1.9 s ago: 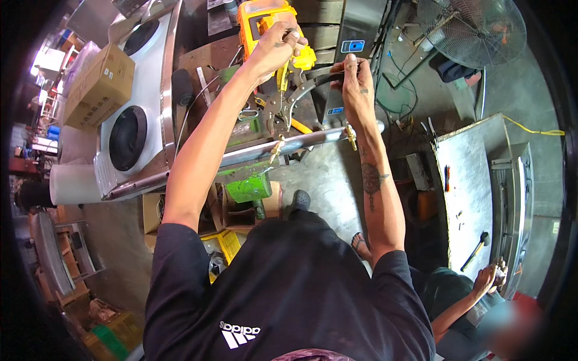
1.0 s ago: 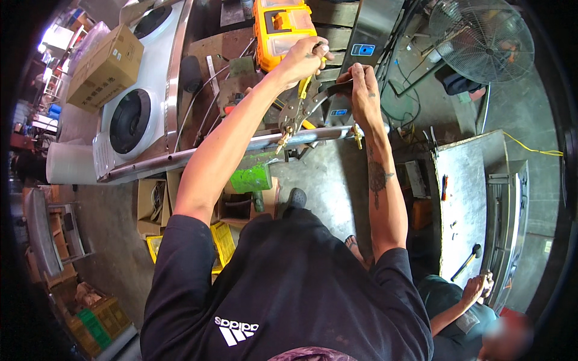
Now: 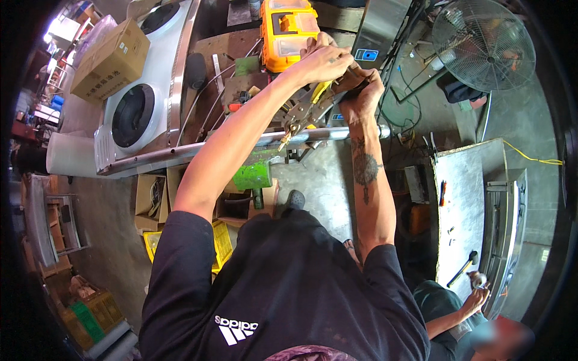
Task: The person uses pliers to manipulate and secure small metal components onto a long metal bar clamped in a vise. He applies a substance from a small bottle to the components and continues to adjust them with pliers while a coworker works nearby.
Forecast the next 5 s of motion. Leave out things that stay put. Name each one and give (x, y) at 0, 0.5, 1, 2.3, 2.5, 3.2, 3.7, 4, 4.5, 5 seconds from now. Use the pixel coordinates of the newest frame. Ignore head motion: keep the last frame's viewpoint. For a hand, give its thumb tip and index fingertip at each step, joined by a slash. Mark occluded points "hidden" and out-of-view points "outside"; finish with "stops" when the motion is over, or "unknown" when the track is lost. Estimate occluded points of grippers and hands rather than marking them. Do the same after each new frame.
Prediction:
locking pliers with yellow grip: (319, 97) (324, 99) (339, 113) (323, 181) (308, 144) (286, 170) (259, 150) (265, 136) (266, 123) (276, 112)
brass gas valve: (287, 137) (288, 135) hidden (286, 133) (293, 128) (284, 125) (293, 125) (302, 129) (307, 135) (311, 140)
left hand: (349, 62)/(351, 56) (316, 99)/(317, 76) (315, 126)/(323, 96) (334, 176)/(339, 174) (326, 180)/(335, 176) (286, 183)/(305, 162) (279, 154)/(260, 128) (260, 127)/(259, 115) (254, 104)/(256, 95) (269, 88)/(268, 83)
right hand: (364, 68)/(345, 55) (363, 69)/(345, 58) (385, 103)/(379, 85) (315, 219)/(308, 193) (308, 218)/(285, 206) (266, 228)/(245, 214) (209, 182)/(202, 158) (199, 144)/(204, 124) (206, 116)/(210, 100) (226, 80)/(237, 68)

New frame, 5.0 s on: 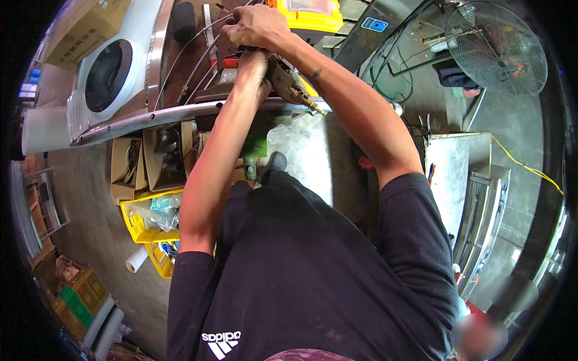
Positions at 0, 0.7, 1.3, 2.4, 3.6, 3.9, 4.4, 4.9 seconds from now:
locking pliers with yellow grip: (276, 72) (293, 59) (314, 67) (333, 88) (350, 139) (338, 147) (310, 145) (289, 150)
brass gas valve: (313, 107) (310, 108) (296, 109) (301, 92) (312, 92) (301, 93) (299, 94) (289, 99)
left hand: (273, 44)/(271, 38) (305, 38)/(312, 41) (343, 56)/(345, 61) (365, 91)/(367, 76) (352, 135)/(375, 135) (333, 137)/(353, 132) (332, 161)/(307, 133) (323, 150)/(300, 135)
right hand: (222, 31)/(235, 19) (296, 18)/(282, 0) (332, 44)/(321, 27) (384, 100)/(385, 77) (335, 171)/(379, 160) (306, 176)/(358, 175) (273, 161)/(341, 162) (265, 173)/(298, 122)

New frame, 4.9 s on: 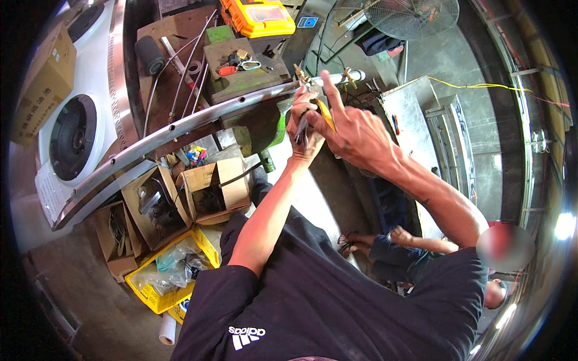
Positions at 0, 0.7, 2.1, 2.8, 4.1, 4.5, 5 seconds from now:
locking pliers with yellow grip: (313, 116) (293, 110) (268, 74) (274, 64) (283, 61) (286, 62) (288, 62)
brass gas valve: (302, 78) (304, 75) (296, 89) (301, 94) (293, 98) stops
left hand: (331, 113)/(313, 106) (299, 110)/(274, 92) (253, 40)/(254, 39) (281, 34)/(285, 42) (298, 37)/(303, 45) (300, 39)/(308, 47) (303, 40)/(311, 48)
right hand: (313, 130)/(319, 89) (275, 162)/(248, 143) (209, 48)/(218, 28) (230, 31)/(238, 34) (267, 14)/(271, 22) (280, 14)/(283, 20) (286, 15)/(287, 21)

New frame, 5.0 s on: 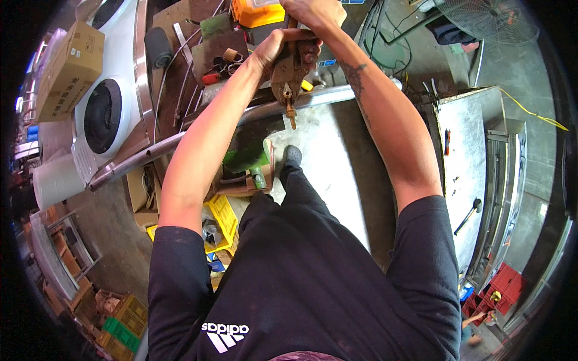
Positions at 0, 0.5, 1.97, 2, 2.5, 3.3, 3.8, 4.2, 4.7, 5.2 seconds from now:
locking pliers with yellow grip: (291, 61) (292, 61) (300, 64) (304, 66) (340, 73) (344, 113) (329, 135) (318, 142) (328, 151) (324, 143)
brass gas valve: (290, 110) (290, 111) (294, 115) (293, 114) (290, 96) (292, 90) (295, 92) (295, 92) (293, 95) (290, 97)
left hand: (307, 33)/(320, 44) (304, 32)/(316, 43) (315, 51)/(312, 54) (306, 52)/(301, 56) (251, 66)/(254, 65) (353, 110)/(384, 109) (346, 127)/(365, 141) (337, 141)/(352, 153) (339, 136)/(356, 150) (339, 151)/(355, 153)
right hand: outside/(298, 2) (284, 3)/outside (307, 37)/(293, 24) (311, 38)/(298, 25) (361, 68)/(361, 51) (362, 131)/(382, 113) (321, 179)/(372, 143) (294, 181)/(354, 162) (347, 150)/(326, 162) (349, 158)/(325, 160)

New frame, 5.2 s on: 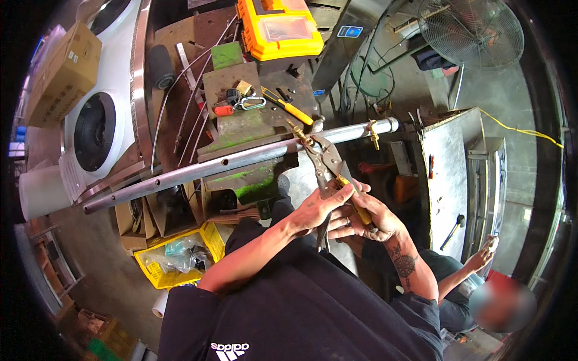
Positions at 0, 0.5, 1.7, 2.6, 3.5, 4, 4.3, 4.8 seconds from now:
locking pliers with yellow grip: (332, 179) (327, 179) (327, 182) (311, 188) (276, 184) (258, 173) (260, 176) (261, 177)
left hand: (348, 187)/(360, 186) (338, 177)/(352, 183) (344, 181)/(351, 190) (331, 192)/(329, 205) (274, 218)/(228, 194) (232, 182)/(210, 167) (235, 194)/(213, 172) (197, 197)/(207, 172)
right hand: (356, 192)/(331, 193) (346, 188)/(324, 188) (346, 214)/(316, 204) (306, 211)/(293, 211) (278, 184)/(256, 188) (250, 162)/(235, 163) (263, 166)/(242, 165) (255, 169)/(234, 166)

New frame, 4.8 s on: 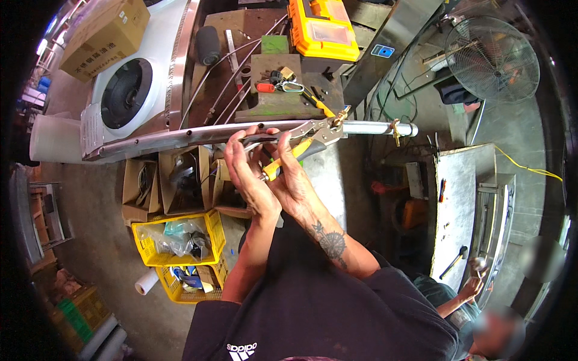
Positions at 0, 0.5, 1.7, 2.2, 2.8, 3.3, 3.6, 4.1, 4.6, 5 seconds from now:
locking pliers with yellow grip: (294, 144) (296, 143) (299, 129) (296, 103) (303, 98) (310, 91) (312, 93) (320, 88) (325, 88) (332, 88)
brass gas valve: (340, 117) (342, 117) (343, 120) (339, 128) (330, 128) (336, 135) (335, 136) (332, 137) stops
left hand: (231, 146)/(245, 129) (220, 147)/(233, 129) (207, 103)/(225, 102) (242, 39)/(252, 50) (283, 21)/(289, 36) (301, 21)/(302, 35) (309, 20)/(311, 36) (336, 22)/(331, 40) (351, 28)/(348, 46) (369, 33)/(361, 50)
right hand: (290, 136)/(270, 133) (288, 140)/(263, 138) (269, 132)/(273, 115) (271, 91)/(287, 79) (275, 87)/(305, 72) (292, 70)/(285, 68) (293, 67)/(291, 68) (305, 63)/(303, 65) (318, 62)/(316, 65) (329, 63)/(329, 64)

